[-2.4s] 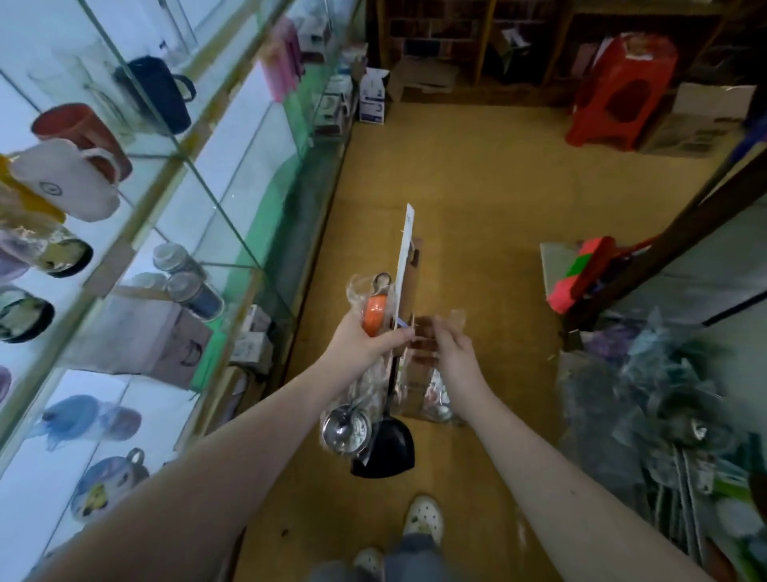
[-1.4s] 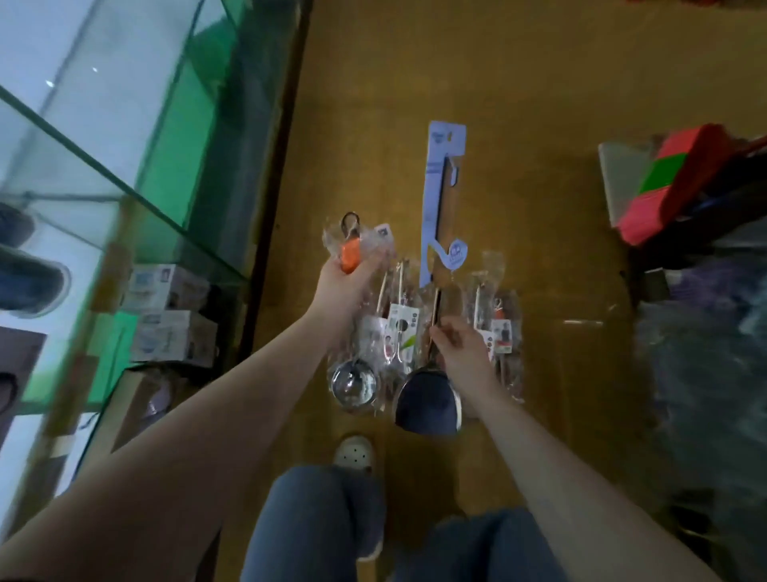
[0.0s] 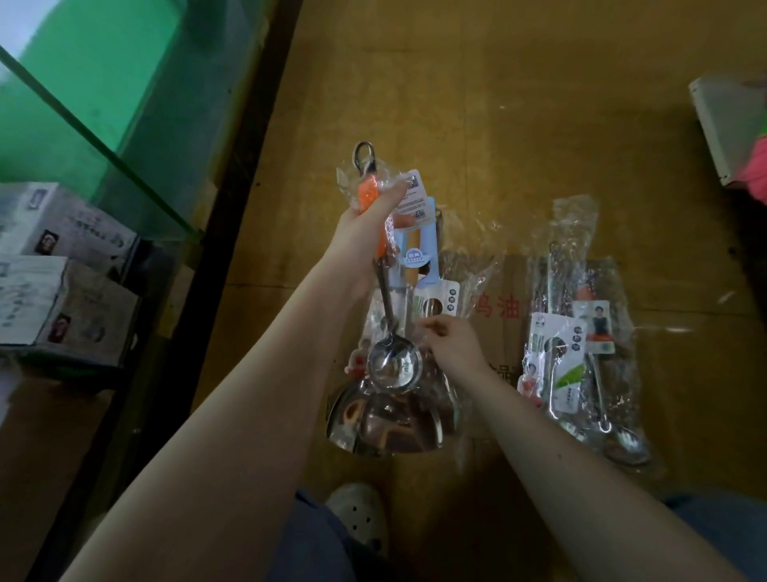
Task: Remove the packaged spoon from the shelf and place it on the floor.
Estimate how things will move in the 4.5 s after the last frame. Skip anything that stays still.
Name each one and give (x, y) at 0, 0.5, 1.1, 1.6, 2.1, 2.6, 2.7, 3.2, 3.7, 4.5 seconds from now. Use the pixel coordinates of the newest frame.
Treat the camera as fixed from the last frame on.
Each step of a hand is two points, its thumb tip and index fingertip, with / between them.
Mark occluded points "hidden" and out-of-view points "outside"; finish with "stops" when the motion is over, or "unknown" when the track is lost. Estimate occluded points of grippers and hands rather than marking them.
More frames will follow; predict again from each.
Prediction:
packaged orange-handled small ladle: (382, 270) (448, 308) (528, 331) (533, 336) (538, 334) hidden hidden hidden hidden hidden
left hand: (408, 181)/(401, 204) (464, 219)/(467, 237) (547, 343)/(530, 312) (539, 356)/(540, 335) (547, 341)/(543, 316) outside unknown
right hand: (422, 326)/(416, 322) (448, 302)/(447, 305) (542, 342)/(554, 318) (544, 347)/(560, 328) (566, 343)/(572, 326) outside unknown

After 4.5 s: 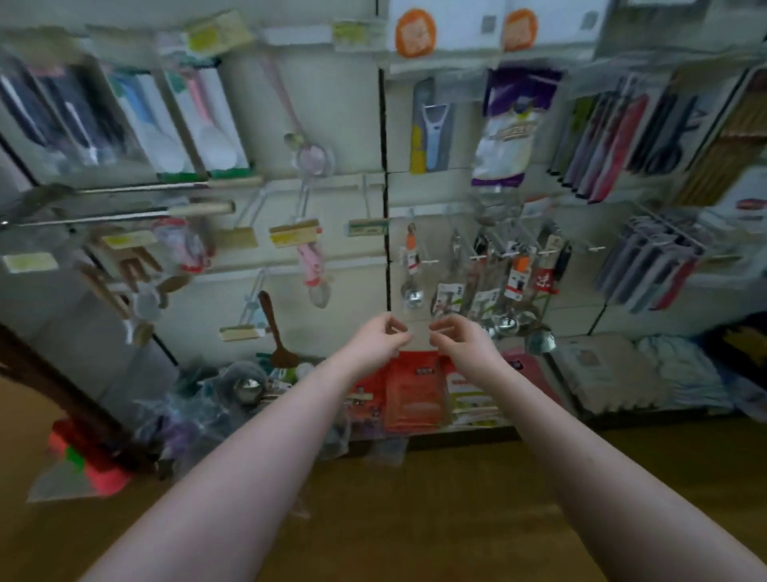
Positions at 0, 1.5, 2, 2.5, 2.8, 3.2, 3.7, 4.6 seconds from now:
packaged orange-handled ladle with red-striped label: (412, 266) (412, 266) (412, 266) (411, 264) (412, 267) (416, 271) (414, 288) (417, 310)
packaged large steel ladle: (449, 294) (449, 294) (449, 294) (447, 291) (447, 288) (450, 296) (451, 312) (459, 328)
left hand: (411, 330)/(406, 329) (410, 278)/(403, 272) (418, 274)/(401, 263) (422, 254)/(407, 251) (414, 247)/(409, 251) (411, 244)/(412, 247) (412, 260)/(411, 257) (411, 283)/(410, 282)
right hand: (429, 328)/(428, 326) (446, 277)/(461, 270) (450, 282)/(457, 293) (443, 270)/(455, 279) (445, 265)/(451, 274) (449, 268)/(452, 276) (448, 281)/(453, 291) (453, 301)/(462, 297)

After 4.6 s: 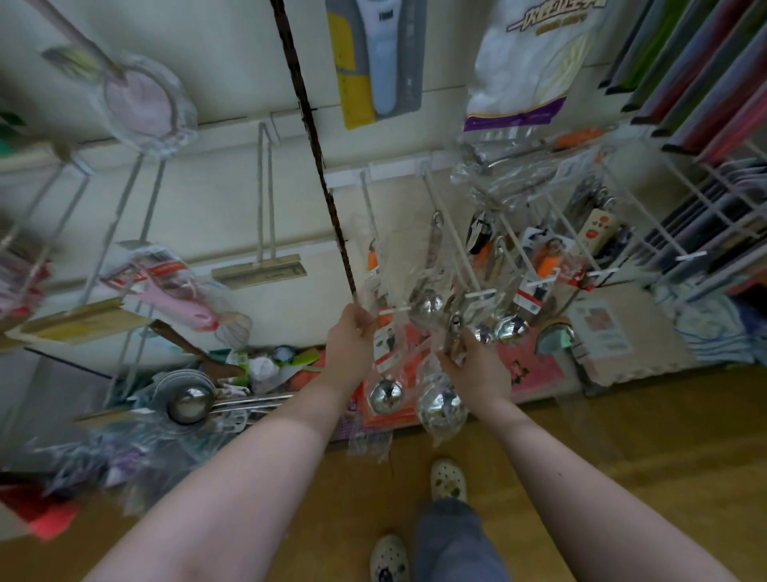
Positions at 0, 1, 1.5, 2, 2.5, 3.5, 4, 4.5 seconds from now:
packaged orange-handled ladle with red-striped label: (385, 348) (381, 384) (393, 456) outside hidden outside outside outside
packaged large steel ladle: (448, 360) (437, 425) (481, 471) outside hidden outside outside outside
left hand: (370, 322)/(368, 322) (360, 322)/(353, 324) (334, 387)/(337, 395) outside unknown
right hand: (440, 347)/(452, 332) (426, 344)/(419, 319) (424, 381)/(395, 352) outside unknown

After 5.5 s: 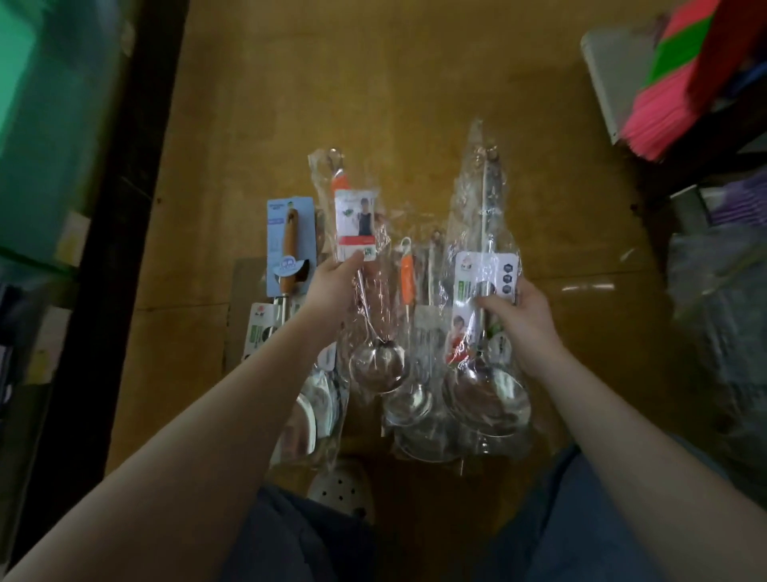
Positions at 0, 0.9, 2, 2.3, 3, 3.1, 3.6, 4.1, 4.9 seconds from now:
packaged orange-handled ladle with red-striped label: (361, 274) (388, 325) (388, 329) (392, 331) hidden hidden hidden hidden hidden
packaged large steel ladle: (485, 294) (435, 318) (447, 328) (470, 347) (470, 347) (470, 347) hidden hidden hidden
left hand: (359, 250)/(368, 269) (376, 319)/(378, 330) (401, 291)/(401, 271) (396, 279)/(399, 264) unknown
right hand: (470, 292)/(507, 269) (438, 304)/(456, 302) (445, 319)/(452, 307) (462, 319)/(471, 298) unknown

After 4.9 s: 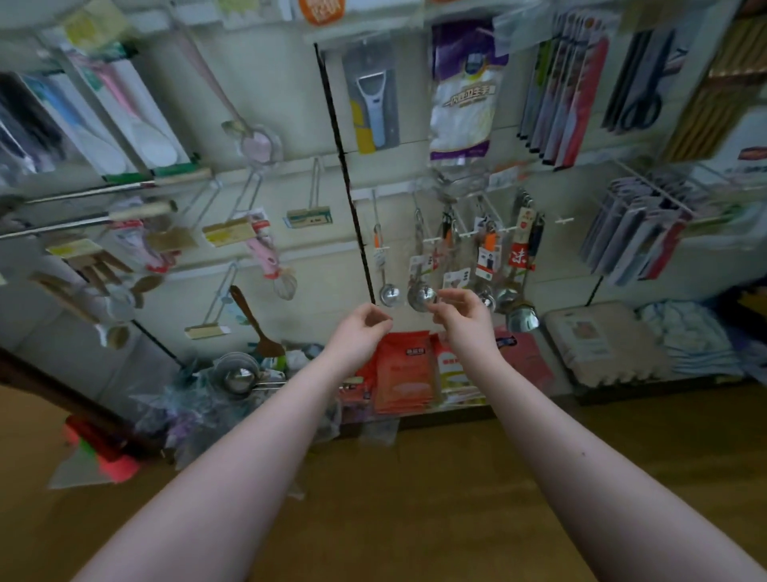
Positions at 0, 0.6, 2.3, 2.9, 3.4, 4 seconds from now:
packaged orange-handled ladle with white tag: (382, 264) (382, 264) (384, 267) (381, 280) (374, 295) (378, 298)
packaged large steel ladle: (421, 262) (421, 262) (421, 257) (411, 271) (416, 287) (425, 293)
left hand: (391, 319)/(391, 318) (359, 265)/(364, 264) (397, 254)/(379, 256) (391, 258)/(390, 255) (388, 266)/(388, 263) (392, 268)/(391, 268)
right hand: (441, 301)/(438, 291) (406, 280)/(406, 275) (409, 250)/(429, 247) (405, 250)/(415, 251) (412, 254)/(412, 262) (421, 274)/(420, 267)

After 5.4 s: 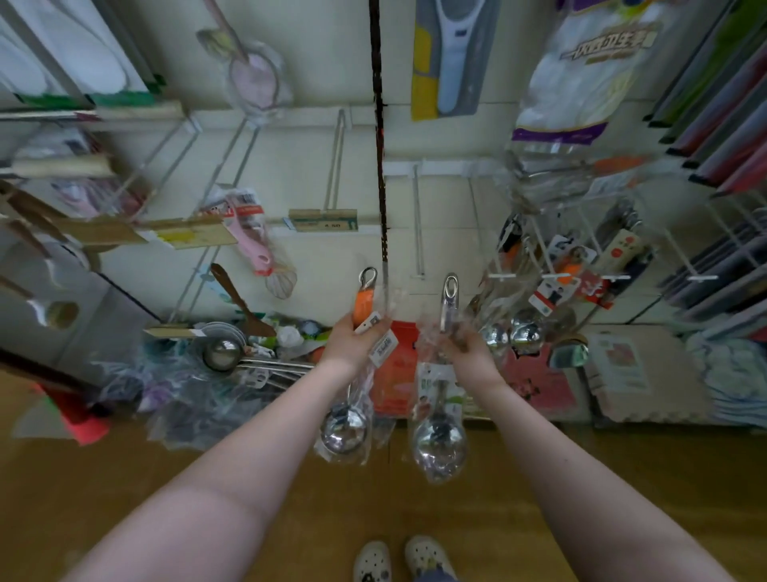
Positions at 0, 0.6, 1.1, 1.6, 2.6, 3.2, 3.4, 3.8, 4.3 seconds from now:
packaged orange-handled ladle with white tag: (355, 364) (264, 469) outside outside outside outside outside outside outside
packaged large steel ladle: (442, 372) (326, 403) outside outside outside outside outside outside outside
left hand: (388, 313)/(382, 313) (270, 394)/(275, 407) outside outside outside outside outside outside outside
right hand: (439, 334)/(437, 331) (288, 365)/(290, 347) outside outside outside outside outside outside outside

